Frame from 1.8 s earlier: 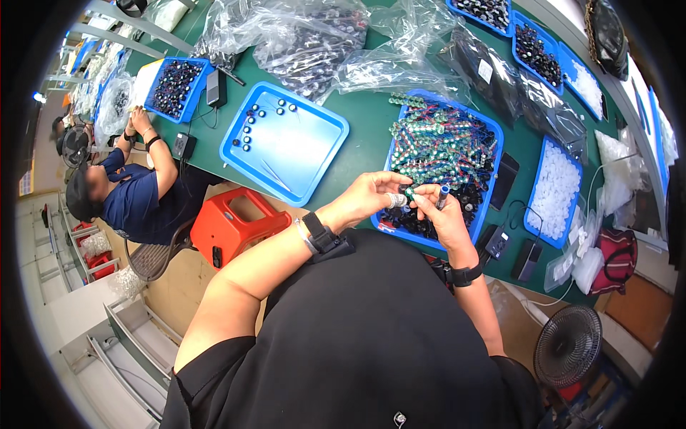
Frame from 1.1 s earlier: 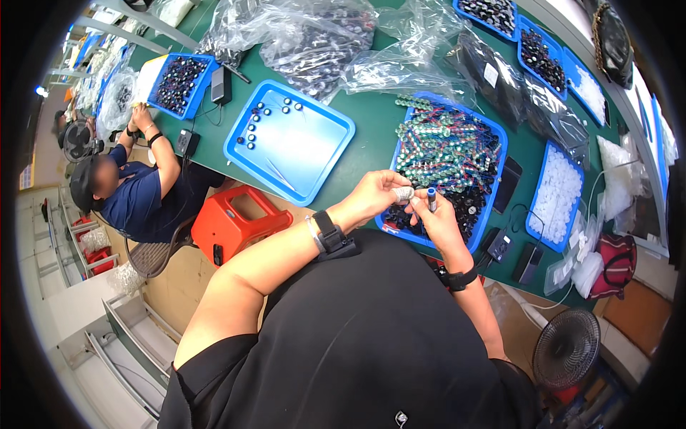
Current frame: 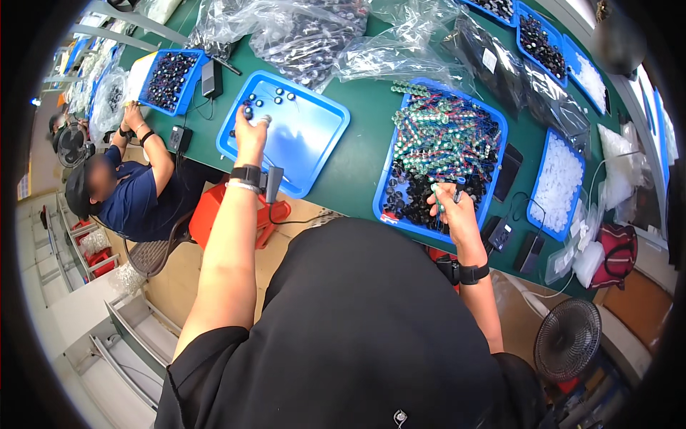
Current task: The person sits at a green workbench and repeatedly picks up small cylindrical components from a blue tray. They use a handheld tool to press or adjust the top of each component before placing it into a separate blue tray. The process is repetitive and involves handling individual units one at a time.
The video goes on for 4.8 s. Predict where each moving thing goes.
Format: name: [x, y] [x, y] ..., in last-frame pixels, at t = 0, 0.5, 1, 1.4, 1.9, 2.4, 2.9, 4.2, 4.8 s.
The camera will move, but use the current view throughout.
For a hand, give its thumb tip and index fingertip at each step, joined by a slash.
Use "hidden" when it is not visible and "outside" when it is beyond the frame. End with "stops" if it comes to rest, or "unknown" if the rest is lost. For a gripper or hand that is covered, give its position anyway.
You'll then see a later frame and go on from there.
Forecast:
dark pen-like tool with blue end: [458, 195] [458, 196] [461, 194] [455, 187] [441, 187] [435, 182] [457, 192] [456, 186] [443, 181]
strip of small green circuit boards: [437, 201] [436, 203] [433, 194] [421, 185] [418, 190] [413, 188] [434, 193] [429, 185] [415, 180]
small black cylindrical cap: hidden hidden [407, 182] [415, 180] [414, 183] [386, 162] [250, 118] hidden hidden
left hand: [265, 119]/[249, 108] [384, 208]/[387, 207] [406, 191]/[409, 180] [409, 191]/[417, 174] [409, 188]/[414, 173] [384, 166]/[382, 158] [267, 123]/[260, 117] [403, 186]/[409, 173] [408, 191]/[415, 172]
right hand: [438, 188]/[433, 187] [438, 191]/[432, 188] [438, 191]/[429, 185] [429, 187]/[424, 183] [419, 188]/[417, 188] [415, 186]/[410, 180] [436, 192]/[432, 188] [434, 189]/[428, 180] [419, 186]/[420, 184]

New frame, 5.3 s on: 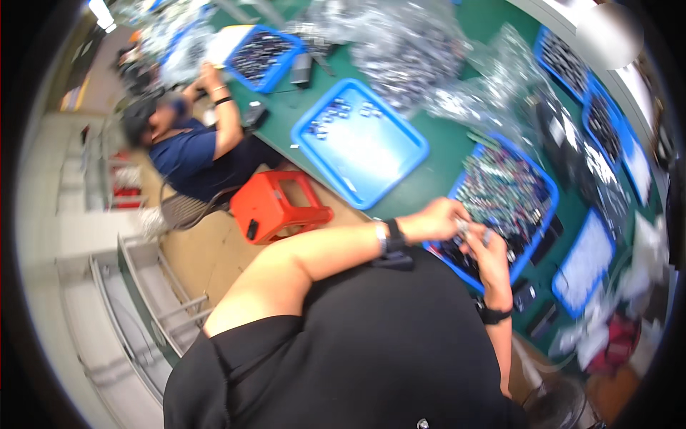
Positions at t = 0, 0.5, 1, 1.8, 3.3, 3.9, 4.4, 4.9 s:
dark pen-like tool with blue end: [486, 237] [491, 234] [497, 230] [504, 245] [482, 224] [499, 233] [502, 242] [500, 246]
strip of small green circuit boards: [475, 223] [479, 222] [478, 225] [485, 237] [463, 224] [480, 228] [483, 235] [482, 240]
small black cylindrical cap: [466, 224] [443, 177] [341, 107] hidden hidden hidden hidden hidden
small black cylindrical cap: hidden hidden hidden hidden [462, 220] [412, 171] [341, 111] hidden
left hand: [467, 227]/[465, 224] [442, 183]/[444, 178] [356, 119]/[341, 104] [439, 235]/[446, 228] [460, 223]/[463, 216] [414, 172]/[416, 170] [356, 128]/[346, 109] [440, 234]/[447, 230]
right hand: [469, 233]/[466, 229] [481, 221]/[480, 215] [482, 225]/[479, 221] [487, 240]/[486, 233] [466, 227]/[464, 222] [481, 227]/[481, 225] [487, 236]/[487, 233] [484, 242]/[485, 237]

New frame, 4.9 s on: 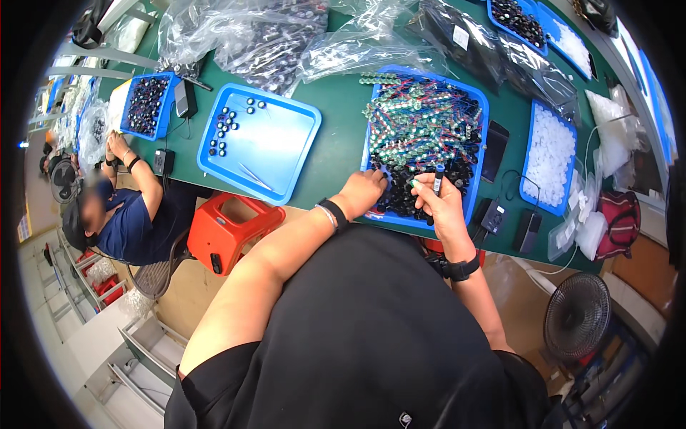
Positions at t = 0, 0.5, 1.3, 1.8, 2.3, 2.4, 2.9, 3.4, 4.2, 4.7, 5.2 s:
dark pen-like tool with blue end: [438, 181] [440, 179] [437, 177] [418, 173] [414, 173] [412, 174] [423, 174] [444, 181] [476, 133] [494, 148] [456, 188]
strip of small green circuit boards: [415, 183] [417, 180] [411, 180] [393, 180] hidden hidden hidden hidden hidden hidden hidden
strip of small green circuit boards: hidden hidden hidden hidden hidden hidden hidden hidden [465, 130] [470, 143] [429, 179]
small black cylindrical cap: hidden [377, 167] [388, 170] [390, 177] [392, 177] [391, 176] [333, 166] hidden hidden hidden hidden
left hand: [376, 192]/[382, 184] [375, 190]/[380, 180] [388, 181]/[389, 169] [389, 189]/[397, 169] [389, 186]/[393, 169] [389, 184]/[392, 171] [333, 167]/[334, 164] [248, 145]/[246, 139] [390, 200]/[390, 184] [393, 201]/[389, 190] [393, 187]/[395, 181]
right hand: [418, 185]/[417, 179] [421, 182]/[419, 175] [418, 182]/[414, 174] [399, 183]/[398, 175] [396, 179]/[400, 173] [395, 180]/[398, 173] [407, 175]/[406, 171] [435, 177]/[435, 183] [465, 134]/[473, 132] [477, 144]/[477, 139] [436, 186]/[427, 171]

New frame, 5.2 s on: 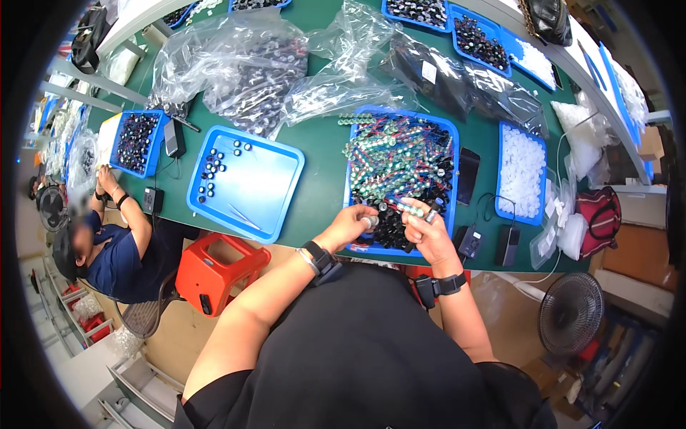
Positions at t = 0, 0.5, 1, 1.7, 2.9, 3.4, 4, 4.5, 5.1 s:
dark pen-like tool with blue end: [432, 213] [416, 198] [414, 199] [405, 193] [379, 210] [349, 215] [335, 214] [335, 211] [332, 208]
strip of small green circuit boards: [406, 208] [393, 208] [384, 202] [382, 202] [371, 217] hidden hidden hidden hidden
small black cylindrical cap: [374, 217] [363, 201] [376, 198] [377, 199] [334, 205] [335, 215] [327, 207] stops
left hand: [374, 220]/[376, 215] [360, 206]/[363, 198] [373, 205]/[375, 189] [373, 209]/[377, 192] [335, 206]/[334, 201] [330, 211]/[337, 215] [321, 222]/[327, 223] stops
right hand: [413, 214]/[404, 201] [395, 202]/[387, 194] [392, 202]/[387, 198] [385, 203]/[387, 201] [370, 219]/[369, 217] [341, 226]/[338, 219] [340, 219]/[338, 203] [345, 217]/[339, 205] [348, 220]/[339, 205]

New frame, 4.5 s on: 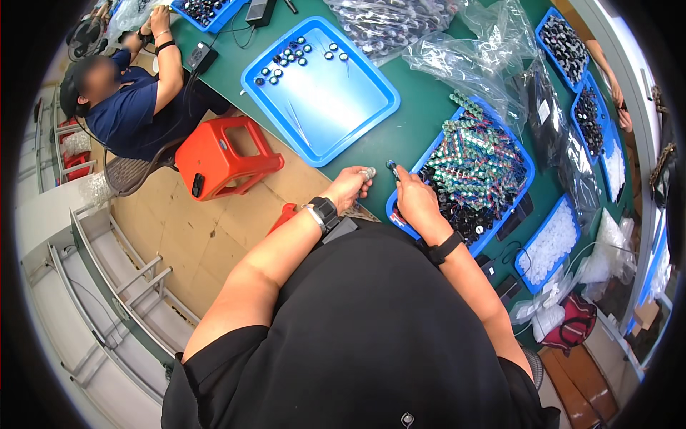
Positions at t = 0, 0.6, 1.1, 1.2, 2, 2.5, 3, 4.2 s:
dark pen-like tool with blue end: [396, 173] [394, 168] [393, 169] [396, 168] [422, 168] [428, 176] [527, 218] [530, 227]
small black cylindrical cap: [390, 164] [390, 164] [390, 164] [390, 164] [406, 183] hidden hidden hidden
left hand: [373, 171]/[376, 176] [374, 171]/[375, 175] [380, 175]/[375, 162] [382, 177]/[380, 157] [406, 194]/[413, 179] [408, 206]/[421, 190] [330, 120]/[323, 100] [346, 147]/[349, 136]
right hand: [402, 184]/[402, 169] [402, 188]/[402, 169] [401, 193]/[402, 169] [402, 187]/[403, 169] [417, 181]/[416, 190] [418, 194]/[415, 197] [513, 214]/[519, 220] [522, 222]/[529, 229]

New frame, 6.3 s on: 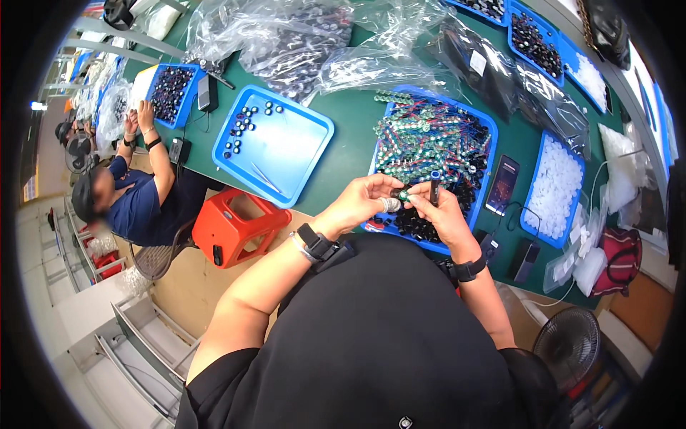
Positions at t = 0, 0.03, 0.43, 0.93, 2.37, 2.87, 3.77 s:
dark pen-like tool with blue end: [435, 189] [434, 189] [432, 189] [419, 189] [443, 181] [398, 195] [352, 178]
small black cylindrical cap: [398, 193] [397, 193] [397, 196] [401, 194] [380, 187] [339, 184] [344, 176]
left hand: [395, 205]/[400, 188] [394, 204]/[401, 187] [385, 205]/[404, 188] [392, 202]/[398, 189] [372, 186]/[377, 181] [342, 187]/[341, 179] [336, 194]/[341, 188]
right hand: [414, 197]/[409, 192] [413, 197]/[409, 193] [411, 196]/[409, 195] [405, 197]/[405, 199] [418, 186]/[411, 184] [386, 209]/[385, 204] [359, 187]/[361, 174]

